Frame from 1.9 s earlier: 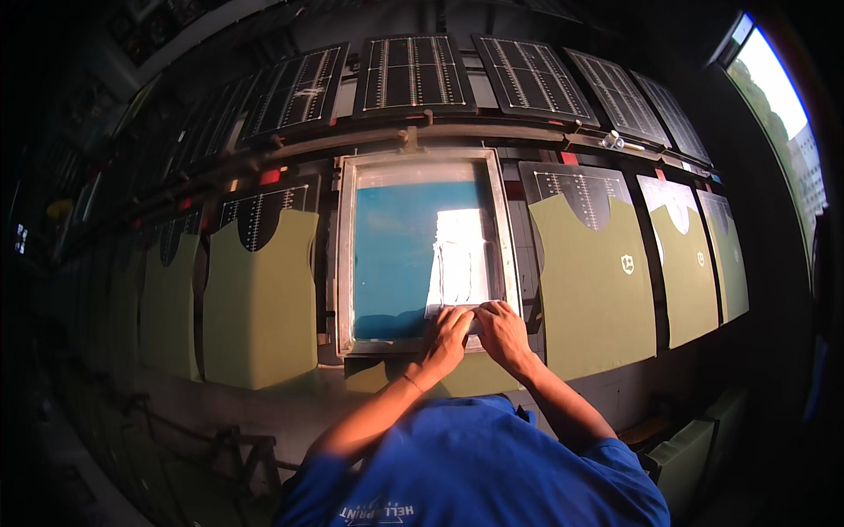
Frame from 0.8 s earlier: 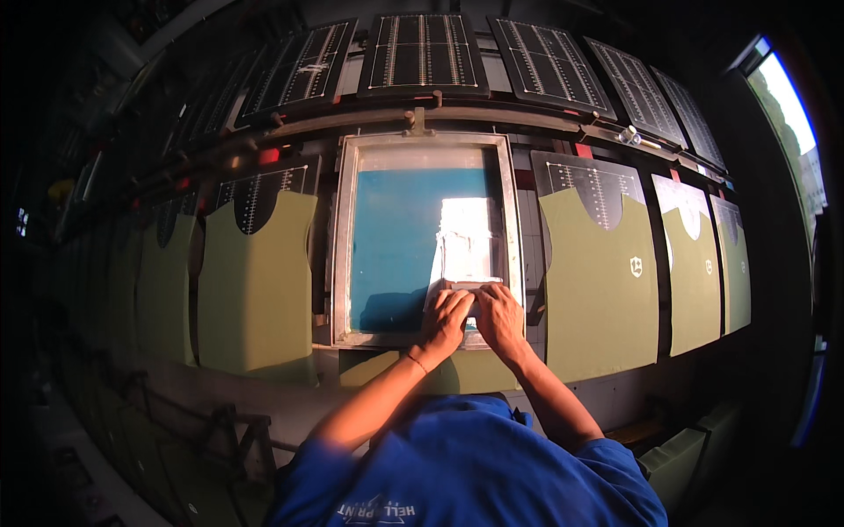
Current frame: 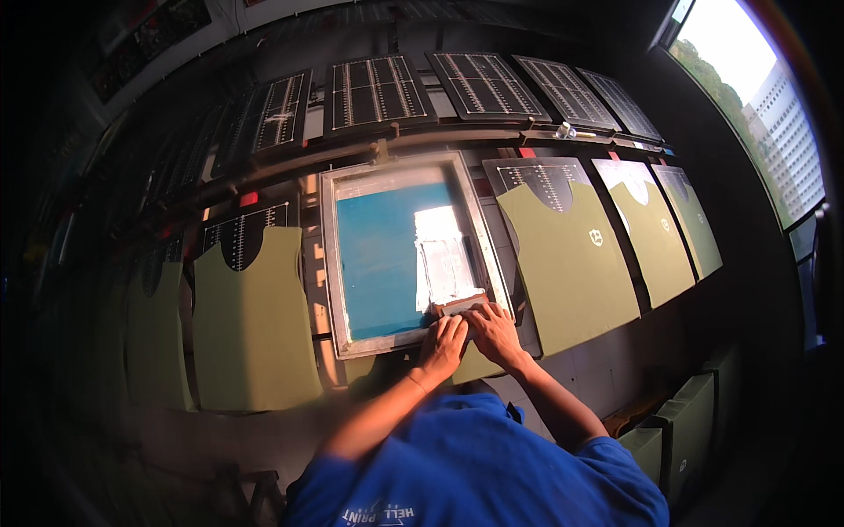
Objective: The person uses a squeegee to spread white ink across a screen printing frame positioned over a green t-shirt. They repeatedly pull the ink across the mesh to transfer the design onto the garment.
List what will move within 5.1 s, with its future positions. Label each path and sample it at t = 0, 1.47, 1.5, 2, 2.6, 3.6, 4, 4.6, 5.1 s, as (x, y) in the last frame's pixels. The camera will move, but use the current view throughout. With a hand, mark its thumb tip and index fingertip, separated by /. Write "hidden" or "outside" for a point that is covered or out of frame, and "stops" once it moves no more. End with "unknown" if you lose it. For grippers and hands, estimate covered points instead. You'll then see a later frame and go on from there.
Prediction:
aluminium screen printing frame with blue mesh: (411, 250) (342, 270) (328, 272) (246, 278) (244, 275) (259, 279) stops
squeegee with metal handle: (462, 310) (245, 349) (245, 349) (245, 349) (245, 349) (245, 349) (245, 349) (239, 310) (239, 305)
left hand: (460, 340)/(465, 323) (274, 348)/(273, 347) (266, 348)/(266, 347) (206, 344)/(211, 344) (195, 339)/(205, 347) (206, 345)/(204, 342) (259, 377)/(266, 380) (298, 364)/(304, 372) (295, 366)/(297, 376)
right hand: (478, 330)/(468, 313) (461, 327)/(457, 347) (450, 328)/(444, 347) (337, 314)/(336, 333) (338, 315)/(334, 330) (347, 319)/(344, 323) (316, 332)/(329, 320) (288, 313)/(287, 306) (288, 311)/(283, 299)

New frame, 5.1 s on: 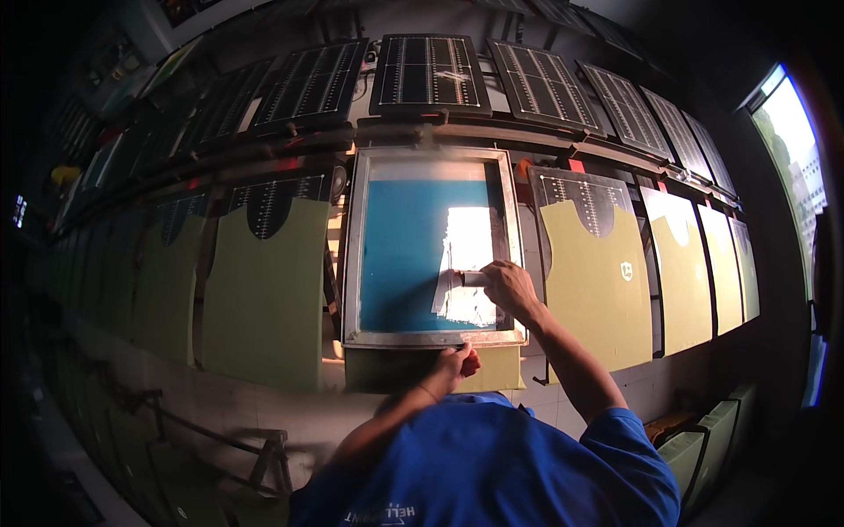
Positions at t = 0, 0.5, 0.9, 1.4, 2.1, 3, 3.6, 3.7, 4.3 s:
squeegee with metal handle: (477, 278) (483, 281) (487, 293) (484, 242) (475, 246) (483, 241) (479, 321) (477, 322) (429, 331)
left hand: (469, 345)/(472, 356) (472, 296)/(478, 285) (472, 306)/(482, 293) (469, 253)/(477, 244) (457, 257)/(469, 244) (469, 255)/(478, 242) (474, 332)/(483, 318) (473, 340)/(481, 324) (340, 304)/(338, 305)
right hand: (490, 288)/(484, 274) (490, 294)/(485, 284) (492, 309)/(486, 292) (490, 255)/(485, 248) (478, 253)/(474, 249) (487, 253)/(481, 246) (494, 329)/(488, 311) (493, 337)/(486, 314) (521, 304)/(510, 313)

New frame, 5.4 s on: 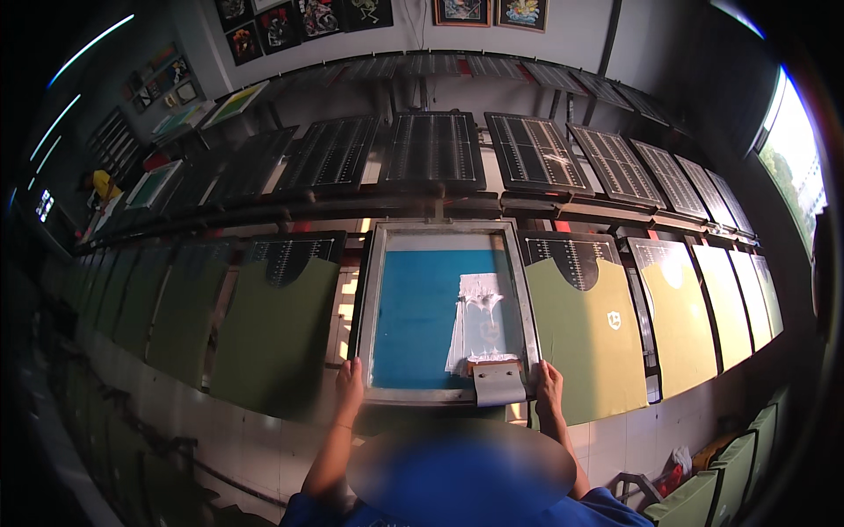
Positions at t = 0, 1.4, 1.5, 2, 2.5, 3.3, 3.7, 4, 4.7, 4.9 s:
aluminium screen printing frame with blue mesh: (446, 308) (430, 305) stops
squeegee with metal handle: (497, 382) (497, 382) (497, 382) (497, 382) (470, 381) (473, 291) (471, 370) (471, 362) (470, 382) (472, 315)
left hand: (356, 359)/(356, 364) (331, 354)/(335, 357) (333, 354)/(337, 357) (337, 379)/(343, 381) (455, 415)/(458, 420) (463, 398)/(470, 407) (463, 404)/(461, 414) (453, 366)/(456, 356) (455, 385)/(462, 370) (454, 320)/(462, 312)
right hand: (543, 360)/(532, 366) (520, 364)/(516, 366) (521, 363)/(517, 365) (516, 365)/(512, 365) (475, 389)/(482, 363) (478, 297)/(474, 288) (478, 372)/(471, 362) (478, 364)/(471, 354) (478, 383)/(469, 371) (478, 323)/(472, 312)

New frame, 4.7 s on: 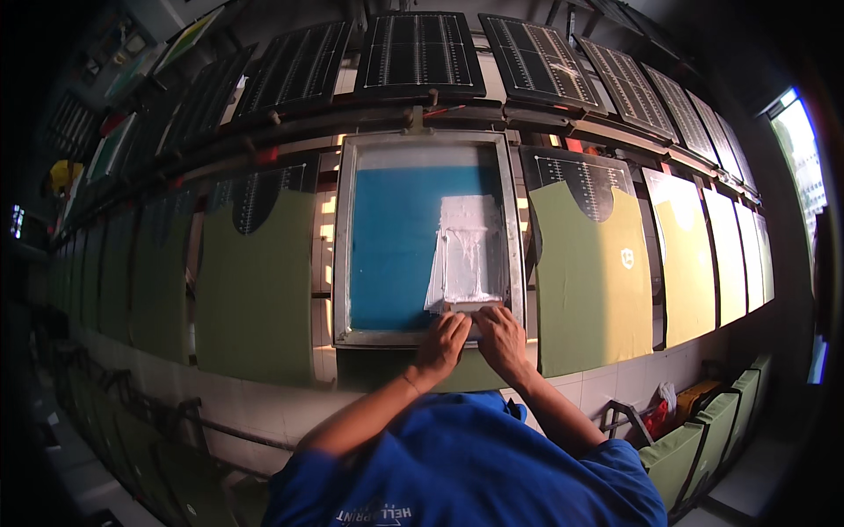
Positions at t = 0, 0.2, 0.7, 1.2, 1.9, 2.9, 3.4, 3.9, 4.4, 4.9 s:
aluminium screen printing frame with blue mesh: (427, 236) (427, 236) (427, 236) (427, 236) (427, 236) (382, 254) (255, 242) (251, 238) (261, 241) (270, 242)
squeegee with metal handle: (472, 314) (473, 239) (473, 324) (473, 226) (475, 320) (265, 319) stops
left hand: (461, 328)/(469, 311) (457, 251)/(467, 242) (460, 344)/(470, 327) (461, 235)/(471, 227) (402, 312)/(391, 293) (289, 314)/(291, 305) (195, 298)/(204, 292) (193, 290)/(204, 286) (198, 295)/(212, 297) (206, 292)/(218, 299)
right hand: (487, 324)/(476, 309) (484, 252)/(477, 240) (487, 339)/(477, 323) (488, 236)/(481, 227) (501, 325)/(505, 301) (502, 326)/(498, 317) (345, 297)/(350, 288) (342, 292)/(350, 286) (353, 298)/(361, 293) (357, 295)/(365, 292)

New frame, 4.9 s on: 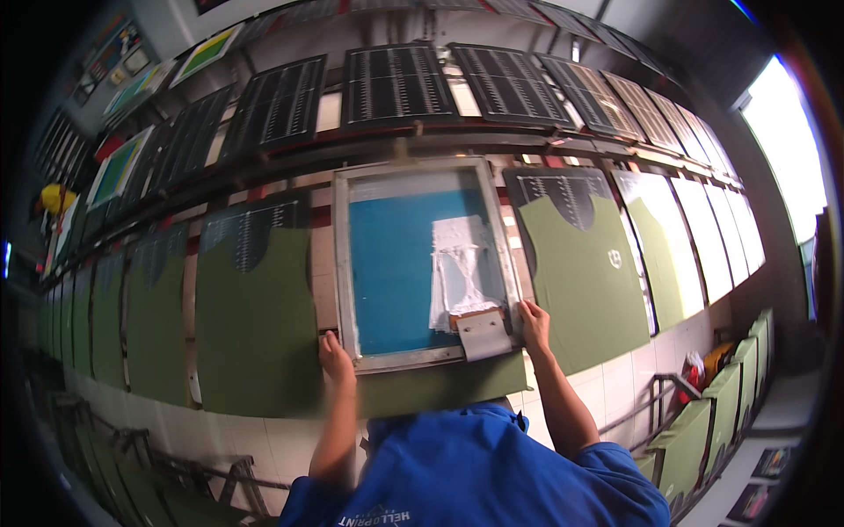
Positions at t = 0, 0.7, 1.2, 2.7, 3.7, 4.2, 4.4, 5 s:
squeegee with metal handle: (481, 332) (481, 332) (480, 333) (470, 277) (476, 261) (472, 299) (466, 252) (477, 336)
left hand: (328, 331)/(336, 337) (411, 383)/(415, 383) (467, 369)/(470, 376) (456, 286)/(462, 276) (458, 273)/(467, 256) (461, 325)/(467, 308) (454, 258)/(461, 252) (476, 354)/(479, 335)
right hand: (519, 302)/(518, 300) (514, 311)/(507, 312) (492, 353)/(484, 327) (482, 278)/(476, 277) (482, 266)/(475, 261) (482, 315)/(474, 310) (473, 254)/(468, 252) (492, 347)/(481, 325)

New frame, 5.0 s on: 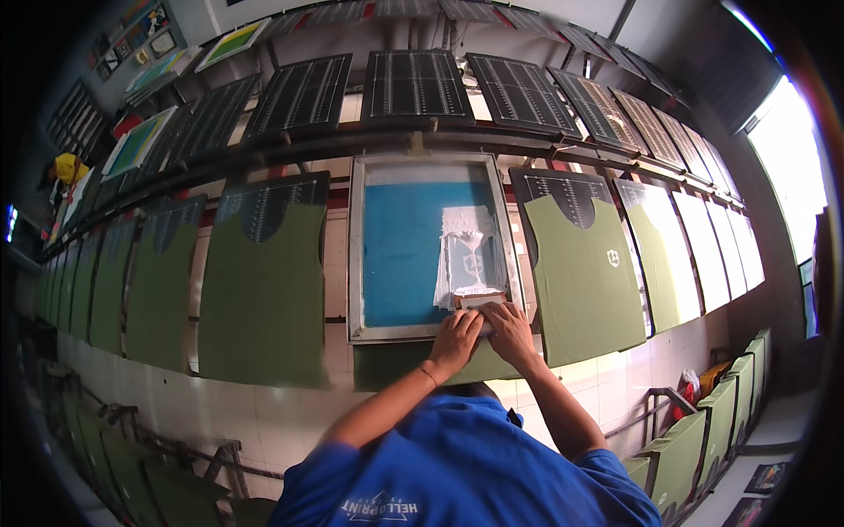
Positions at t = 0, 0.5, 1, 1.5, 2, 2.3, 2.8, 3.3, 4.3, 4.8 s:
aluminium screen printing frame with blue mesh: (431, 245) (426, 241) (429, 241) (307, 256) (260, 252) (257, 250) (266, 253) (266, 251) (260, 252) (258, 253)
squeegee with metal handle: (481, 307) (277, 322) (277, 322) (277, 322) (277, 322) (277, 322) (277, 322) (277, 322) (273, 319) (276, 237)
left hand: (477, 336)/(481, 316) (353, 308)/(343, 300) (349, 302)/(348, 311) (241, 320)/(244, 319) (211, 309)/(214, 306) (204, 304)/(209, 302) (207, 310)/(216, 312) (208, 309)/(214, 316) (292, 347)/(299, 355) (296, 343)/(304, 355)
right hand: (493, 331)/(484, 309) (518, 298)/(512, 310) (529, 298)/(524, 314) (422, 321)/(412, 326) (356, 301)/(353, 318) (358, 303)/(354, 314) (364, 313)/(367, 316) (361, 308)/(363, 310) (305, 341)/(300, 325) (307, 244)/(305, 237)

